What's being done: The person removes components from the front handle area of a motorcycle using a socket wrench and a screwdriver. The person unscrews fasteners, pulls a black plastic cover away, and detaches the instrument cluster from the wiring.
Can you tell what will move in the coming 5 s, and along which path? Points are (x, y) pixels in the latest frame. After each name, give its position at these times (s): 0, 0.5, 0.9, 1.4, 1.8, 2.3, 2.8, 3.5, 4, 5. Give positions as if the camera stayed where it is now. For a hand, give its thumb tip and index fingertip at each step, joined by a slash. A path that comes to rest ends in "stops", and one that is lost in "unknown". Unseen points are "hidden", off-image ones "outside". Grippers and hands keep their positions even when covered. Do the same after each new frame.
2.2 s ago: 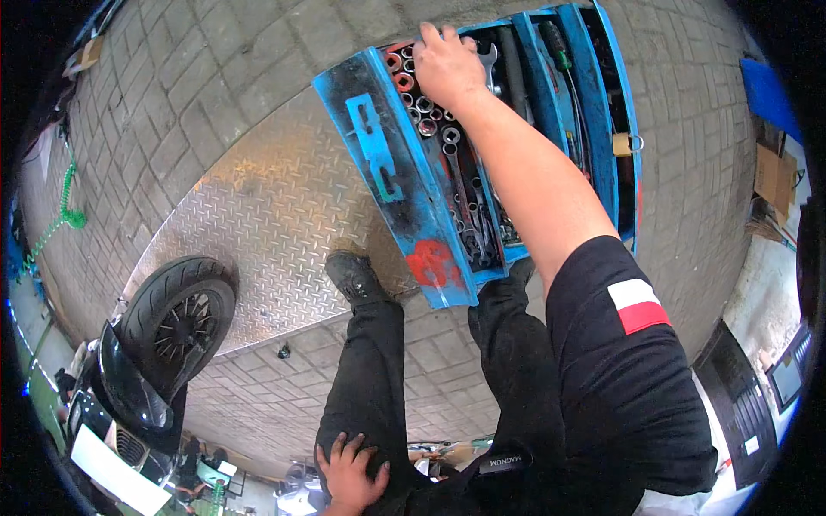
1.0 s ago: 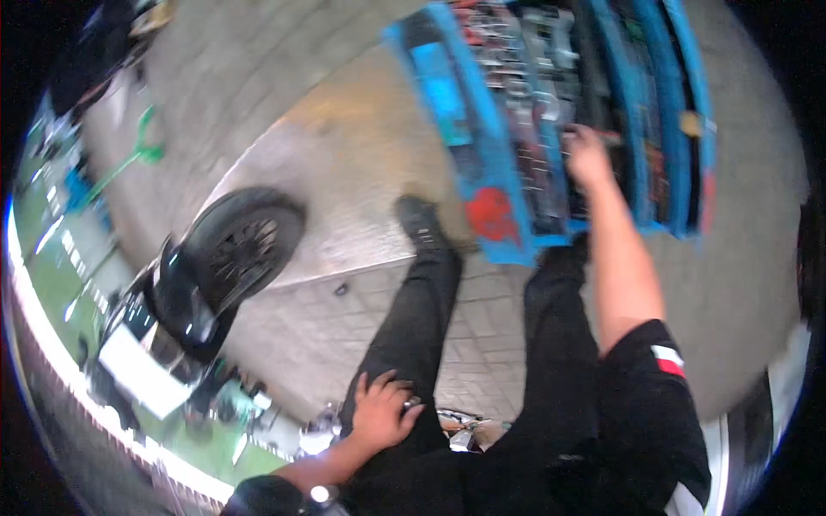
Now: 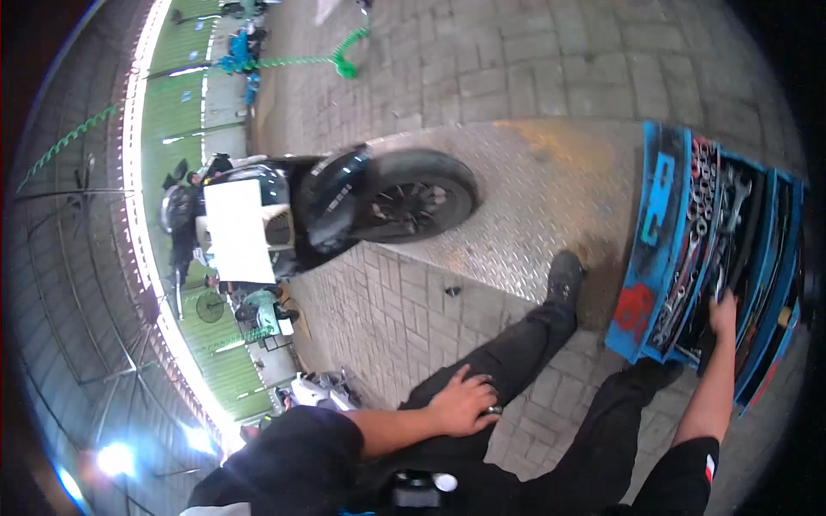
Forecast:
ratchet wrench with black and green handle: (720, 289) (642, 449) (329, 480) (220, 446) (239, 402) (238, 354) (230, 306) (191, 300) (176, 242) (176, 233)
chrome socket: (494, 410) (489, 379) (303, 400) (215, 434) (243, 404) (254, 363) hidden hidden (170, 216) (176, 213)
left hand: (495, 417)/(491, 402) (483, 392)/(492, 372) (296, 410)/(311, 386) (216, 437)/(206, 422) (243, 405)/(243, 400) (252, 362)/(253, 357) (242, 308)/(241, 300) (196, 271)/(185, 269) (192, 224)/(185, 207) (189, 231)/(179, 220)
right hand: (715, 297)/(727, 284) (629, 445)/(650, 412) (341, 491)/(306, 445) (233, 451)/(207, 426) (245, 409)/(233, 394) (241, 359)/(236, 350) (232, 313)/(228, 299) (190, 311)/(186, 296) (170, 258)/(167, 245) (176, 248)/(176, 233)

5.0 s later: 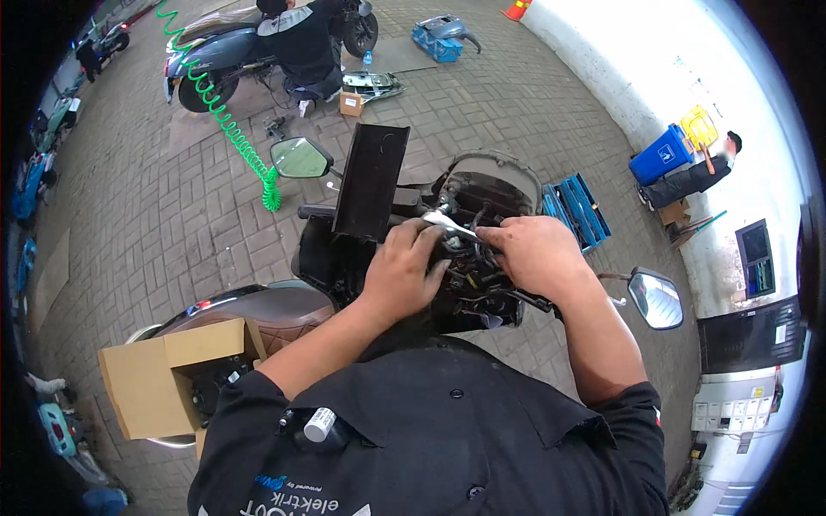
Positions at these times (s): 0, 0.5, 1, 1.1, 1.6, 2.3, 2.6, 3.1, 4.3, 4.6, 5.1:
ratchet wrench with black and green handle: (480, 239) (480, 238) (490, 227) (489, 213) (480, 169) (461, 172) (450, 168) (413, 166) (426, 167) (429, 158) (451, 188)
left hand: (443, 265)/(441, 231) (439, 244)/(436, 210) (440, 237)/(436, 205) (441, 236)/(435, 203) (439, 227)/(431, 199) (436, 224)/(430, 197) (436, 224)/(427, 196) (440, 226)/(421, 200) (445, 228)/(426, 188) (437, 211)/(422, 193) (429, 222)/(416, 192)
right hand: (505, 260)/(488, 234) (503, 256)/(487, 233) (511, 234)/(505, 226) (510, 211)/(508, 214) (487, 164)/(527, 93) (458, 112)/(462, 124) (437, 106)/(443, 122) (360, 100)/(380, 121) (408, 98)/(422, 103) (430, 109)/(452, 94) (638, 384)/(624, 350)

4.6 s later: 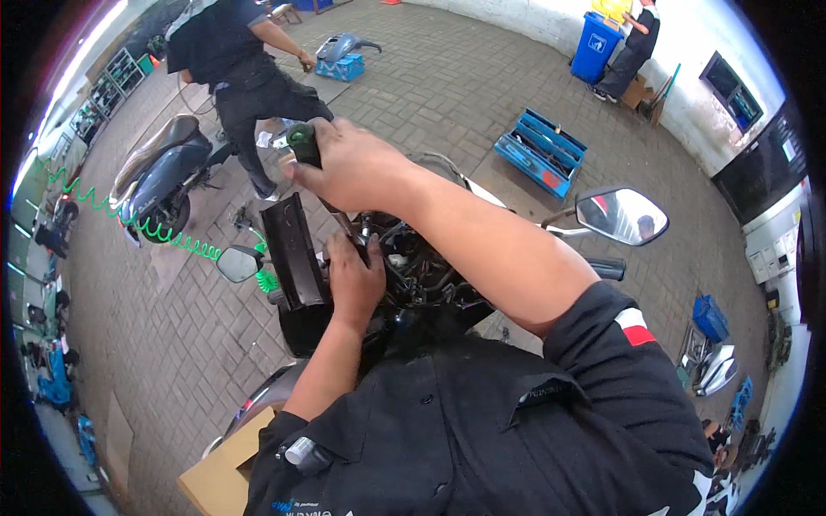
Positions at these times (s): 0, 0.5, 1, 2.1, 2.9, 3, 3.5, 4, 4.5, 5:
ratchet wrench with black and green handle: (332, 204) (377, 211) (268, 226) (252, 234) (275, 224) (287, 216) (280, 212) (338, 206) (332, 185) (311, 187)
chrome socket: hidden hidden hidden (322, 258) (344, 240) (350, 236) (350, 236) (354, 230) hidden hidden
left hand: (373, 240)/(353, 231) (372, 253)/(347, 234) (325, 238)/(298, 253) (315, 241)/(288, 253) (333, 240)/(306, 246) (341, 239)/(314, 243) (339, 230)/(312, 240) (358, 241)/(333, 238) (364, 230)/(337, 232) (359, 227)/(337, 229)
right hand: (291, 173)/(313, 139) (652, 317)/(620, 285) (636, 255)/(599, 242) (608, 258)/(585, 239) (602, 250)/(584, 234) (601, 246)/(583, 231) (601, 232)/(583, 221) (599, 237)/(581, 222) (605, 224)/(576, 203) (607, 213)/(577, 184)

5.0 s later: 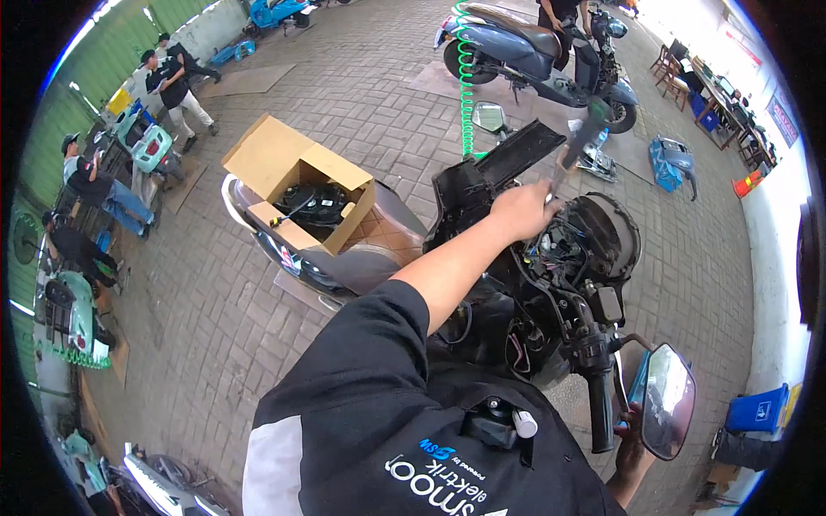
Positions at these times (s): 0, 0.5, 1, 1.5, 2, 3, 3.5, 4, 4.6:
ratchet wrench with black and green handle: (573, 154) (580, 169) (552, 147) (652, 184) (716, 332) (700, 325) (698, 327) (695, 321) (688, 320)
left hand: (560, 205)/(550, 190) (561, 212)/(547, 198) (555, 199)/(540, 188) (613, 235)/(598, 216) (570, 212)/(570, 196) (546, 208)/(541, 203) (553, 217)/(551, 197) (555, 213)/(549, 207) (551, 220)/(551, 205)
right hand: (640, 433)/(655, 399) (648, 426)/(652, 406) (640, 428)/(644, 412) (705, 318)/(693, 290) (727, 322)/(714, 303) (710, 312)/(696, 300) (707, 311)/(695, 305) (707, 309)/(692, 300) (697, 306)/(683, 299)

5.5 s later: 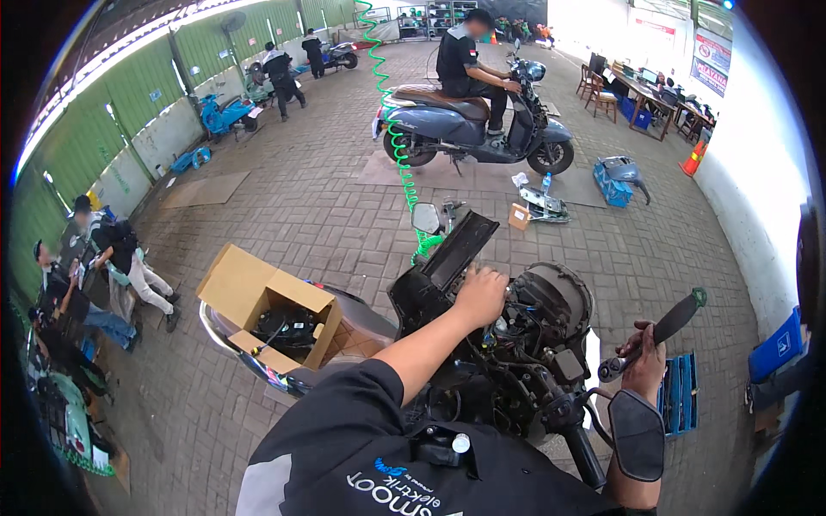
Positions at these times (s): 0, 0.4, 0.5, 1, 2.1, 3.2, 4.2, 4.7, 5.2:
ratchet wrench with black and green handle: (652, 338) (665, 327) (671, 313) (584, 278) (509, 295) (515, 294) (477, 236) (490, 246) (497, 247)
chrome socket: (607, 373) (614, 359) (619, 348) hidden hidden hidden hidden hidden hidden
left hand: (505, 294)/(502, 283) (504, 290)/(496, 283) (505, 290)/(500, 280) (554, 330)/(544, 298) (496, 304)/(497, 281) (497, 302)/(499, 280) (496, 289)/(490, 271) stops
right hand: (652, 325)/(641, 322) (664, 313)/(650, 313) (666, 298)/(652, 299) (559, 295)/(555, 283) (652, 391)/(631, 371) (639, 395)/(616, 382) (623, 393)/(608, 380) (619, 391)/(606, 381) (615, 391)/(603, 381)

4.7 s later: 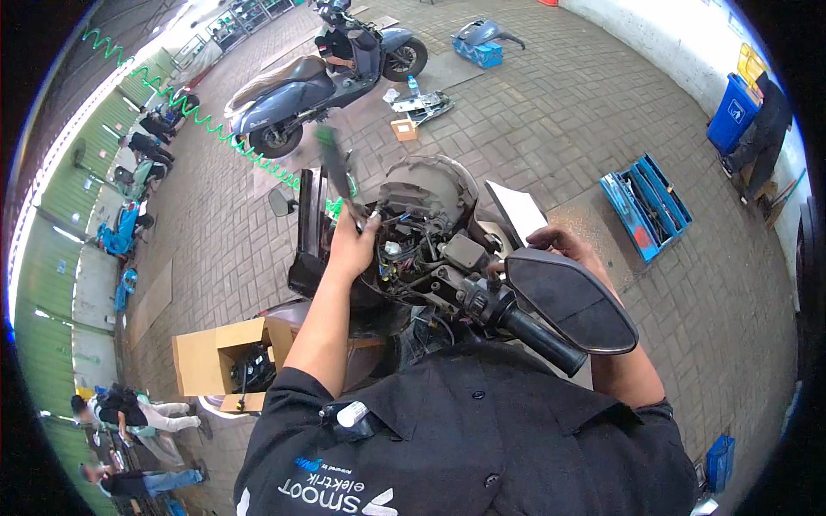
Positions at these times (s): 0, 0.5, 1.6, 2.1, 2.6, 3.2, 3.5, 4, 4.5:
ratchet wrench with black and green handle: (343, 187) (351, 183) (311, 187) (416, 193) (557, 181) (551, 178) (537, 188) (555, 215) (506, 217)
left hand: (373, 217)/(360, 206) (375, 222)/(362, 210) (362, 211)/(347, 210) (412, 228)/(394, 205) (385, 202)/(377, 188) (384, 226)/(376, 212) (385, 215)/(377, 215) (382, 210)/(379, 212) (365, 212)/(364, 203)
right hand: (544, 248)/(530, 242) (541, 249)/(528, 244) (542, 252)/(531, 243) (526, 236)/(513, 201) (568, 156)/(537, 167) (538, 159)/(528, 168) (505, 182)/(513, 187) (522, 212)/(542, 212) (496, 232)/(513, 220)

